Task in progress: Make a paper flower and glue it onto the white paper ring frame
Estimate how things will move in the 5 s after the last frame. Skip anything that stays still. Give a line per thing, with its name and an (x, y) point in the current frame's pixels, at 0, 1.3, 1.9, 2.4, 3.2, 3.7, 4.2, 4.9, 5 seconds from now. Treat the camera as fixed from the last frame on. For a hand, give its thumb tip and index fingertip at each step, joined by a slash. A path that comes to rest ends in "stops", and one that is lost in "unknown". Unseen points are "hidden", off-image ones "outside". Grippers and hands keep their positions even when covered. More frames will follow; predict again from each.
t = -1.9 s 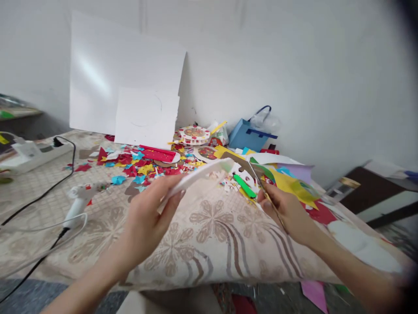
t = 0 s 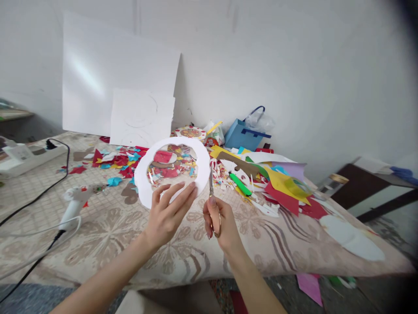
white scalloped ring frame: (172, 173) (186, 187) (189, 196) (187, 192) (188, 190) (189, 194) (194, 197) (197, 198) (198, 198)
gold-handled scissors: (212, 201) (238, 171) (221, 184) (222, 186) (221, 186) (222, 184) (224, 184) (228, 184) (229, 185)
left hand: (184, 203)/(199, 192) (167, 177)/(166, 169) (169, 186)/(170, 178) (166, 184)/(168, 177) (167, 184)/(168, 177) (169, 185)/(170, 177) (172, 188)/(171, 175) (173, 187)/(175, 172) (174, 189)/(176, 173)
right hand: (209, 196)/(205, 213) (235, 168)/(229, 176) (218, 178)/(214, 189) (218, 182)/(215, 193) (218, 183)/(216, 193) (214, 185)/(217, 192) (216, 186)/(219, 192) (219, 185)/(219, 185) (220, 185)/(219, 184)

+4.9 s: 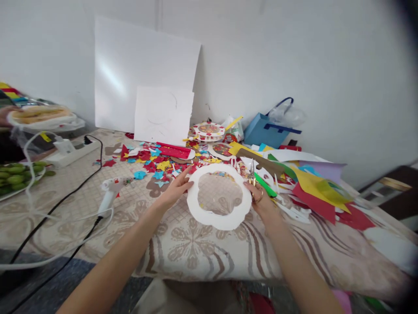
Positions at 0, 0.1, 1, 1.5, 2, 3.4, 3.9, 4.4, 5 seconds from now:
white scalloped ring frame: (219, 195) (220, 196) (220, 192) (219, 194) (219, 191) (219, 185) (219, 182) (220, 187) (221, 199)
gold-handled scissors: (253, 183) (254, 184) (255, 182) (254, 182) (254, 182) (253, 182) (259, 182) (261, 181) (264, 181)
left hand: (196, 183)/(196, 169) (196, 185)/(198, 170) (194, 179)/(197, 171) (190, 175)/(195, 168) (190, 173)/(194, 169) (193, 176)/(197, 175) (197, 182)/(194, 182) (197, 184)/(194, 184) (199, 186)/(196, 185)
right hand: (243, 184)/(242, 184) (243, 184)/(242, 183) (245, 183)/(246, 184) (245, 183)/(244, 184) (246, 182)/(245, 184) (245, 182)/(244, 180) (255, 176)/(248, 183) (260, 175)/(252, 183) (263, 175)/(254, 182)

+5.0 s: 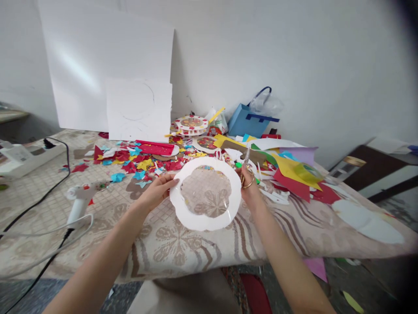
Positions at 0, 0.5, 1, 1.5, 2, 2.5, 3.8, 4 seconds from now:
white scalloped ring frame: (205, 193) (205, 203) (195, 204) (194, 210) (195, 217) (196, 222) (196, 237) (197, 238)
gold-handled scissors: (245, 170) (236, 174) (237, 172) (244, 183) (247, 193) stops
left hand: (181, 182)/(179, 182) (182, 183)/(182, 182) (179, 179)/(180, 178) (185, 180)/(184, 181) (189, 187)/(189, 189) (189, 188)/(189, 191) (191, 195)/(191, 196) (191, 196)/(192, 196)
right hand: (244, 165)/(236, 173) (229, 175)/(231, 181) (237, 169)/(230, 179) (237, 192)/(250, 193) (244, 208)/(257, 201) (245, 206)/(257, 199) (242, 207)/(253, 201) (239, 208)/(252, 205)

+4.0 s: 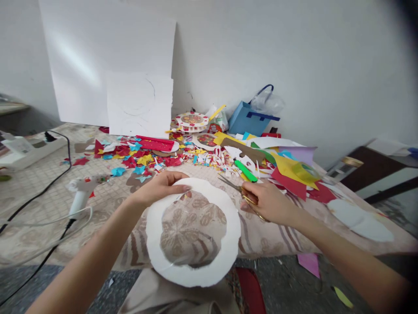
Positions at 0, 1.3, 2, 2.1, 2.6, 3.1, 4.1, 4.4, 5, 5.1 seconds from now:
white scalloped ring frame: (193, 231) (207, 221) (208, 212) (209, 210) (208, 199) (210, 192) (208, 187) stops
gold-handled scissors: (242, 191) (243, 186) (244, 186) (244, 185) (246, 183) (250, 185) (248, 188) stops
left hand: (189, 191)/(190, 191) (179, 182)/(187, 180) (180, 182)/(186, 181) (178, 182)/(184, 181) (175, 190)/(179, 185) (173, 186)/(178, 186) (175, 192)/(179, 200) (180, 201)/(180, 200) stops
right hand: (236, 204)/(248, 201) (233, 192)/(239, 198) (233, 189)/(242, 196) (234, 189)/(243, 195) (235, 185)/(243, 193) (238, 184)/(245, 192) (237, 188)/(242, 196) stops

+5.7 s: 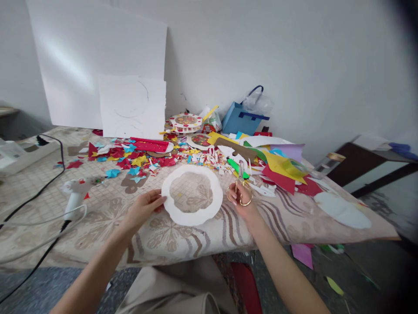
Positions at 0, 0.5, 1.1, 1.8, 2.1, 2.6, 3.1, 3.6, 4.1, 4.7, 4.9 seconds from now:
white scalloped ring frame: (192, 194) (191, 201) (191, 201) (191, 201) (191, 201) (191, 201) (191, 201) (191, 201) (191, 201) (192, 201) (191, 205)
gold-handled scissors: (241, 185) (237, 197) (237, 202) (252, 193) (253, 194) (254, 198) (255, 198) (253, 198) (232, 177) (225, 179) (225, 178)
left hand: (168, 198)/(167, 191) (223, 180)/(223, 178) (224, 177)/(221, 181) (216, 166)/(217, 168) (219, 152)/(221, 154) (228, 151)/(228, 154) (226, 155)/(227, 157) (217, 144)/(217, 146) (173, 168)/(171, 167) (173, 180)/(172, 177) (175, 181)/(174, 175)
right hand: (238, 181)/(232, 190) (243, 190)/(232, 210) (244, 193)/(237, 218) (254, 190)/(244, 202) (255, 192)/(245, 202) (256, 196)/(245, 206) (256, 196)/(245, 206) (254, 195)/(245, 205) (225, 178)/(226, 182) (218, 182)/(217, 184) (219, 180)/(217, 183)

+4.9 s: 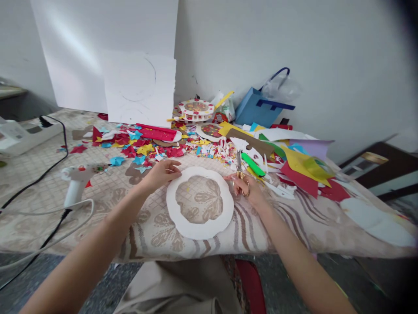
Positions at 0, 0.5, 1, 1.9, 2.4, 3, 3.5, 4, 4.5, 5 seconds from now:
white scalloped ring frame: (200, 201) (202, 193) (206, 190) (211, 179) (211, 174) (210, 172) (208, 143) (219, 166) (213, 163) (213, 165)
gold-handled scissors: (240, 175) (245, 175) (248, 173) (251, 173) (253, 173) (254, 172) (260, 173) (255, 177) (252, 180) (250, 194)
left hand: (183, 175)/(182, 167) (184, 169)/(183, 162) (186, 166)/(185, 165) (182, 163)/(181, 165) (184, 167)/(181, 168) (182, 166)/(179, 166) (177, 157)/(175, 155) (183, 163)/(186, 153) (185, 164)/(188, 163) (187, 166)/(190, 164)
right hand: (232, 177)/(230, 180) (239, 171)/(231, 179) (236, 177)/(238, 181) unknown

